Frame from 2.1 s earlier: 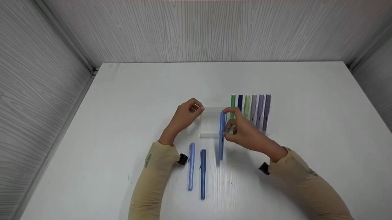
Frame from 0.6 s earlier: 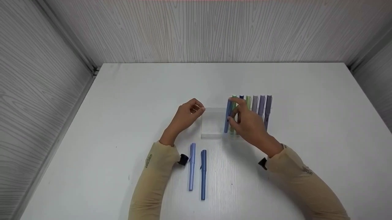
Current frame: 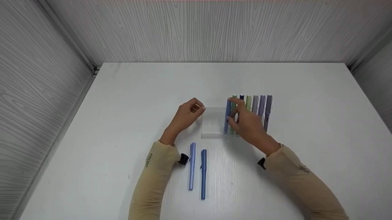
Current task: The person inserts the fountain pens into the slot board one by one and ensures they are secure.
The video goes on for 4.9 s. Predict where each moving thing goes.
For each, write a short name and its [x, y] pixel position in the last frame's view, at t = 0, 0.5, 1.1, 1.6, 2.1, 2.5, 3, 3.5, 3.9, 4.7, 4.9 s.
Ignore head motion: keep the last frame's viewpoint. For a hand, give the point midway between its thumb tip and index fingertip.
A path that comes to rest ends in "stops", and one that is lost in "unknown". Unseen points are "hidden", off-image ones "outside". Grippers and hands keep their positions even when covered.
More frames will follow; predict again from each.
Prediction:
right hand: [226, 105] [225, 104] [226, 104] [222, 112] [216, 121] [211, 131] [204, 144] [201, 155] stops

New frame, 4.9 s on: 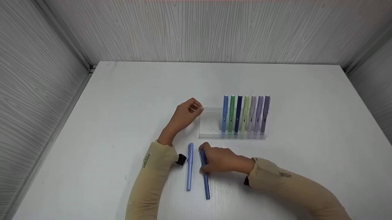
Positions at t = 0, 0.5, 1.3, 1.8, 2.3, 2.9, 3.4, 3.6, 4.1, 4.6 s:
dark blue fountain pen: [205, 175] [208, 175] [207, 168] [211, 149] [215, 133] [218, 121] [221, 116] stops
right hand: [198, 157] [199, 158] [200, 149] [206, 132] [213, 116] [216, 106] [220, 103] [220, 102] [218, 103] [217, 106]

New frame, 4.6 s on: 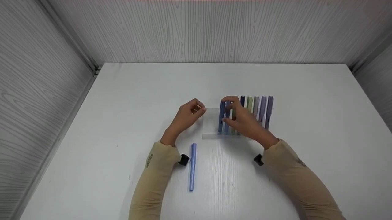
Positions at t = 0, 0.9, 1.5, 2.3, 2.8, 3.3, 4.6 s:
right hand: [220, 107] [218, 104] [218, 102] [213, 113] [201, 128] [194, 140] [189, 149]

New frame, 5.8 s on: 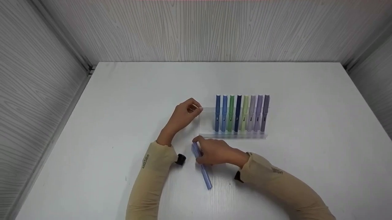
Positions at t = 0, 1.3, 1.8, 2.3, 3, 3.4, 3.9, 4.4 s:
periwinkle fountain pen: [202, 166] [208, 128] [210, 119] [212, 113] stops
right hand: [192, 148] [206, 113] [209, 107] [212, 104] stops

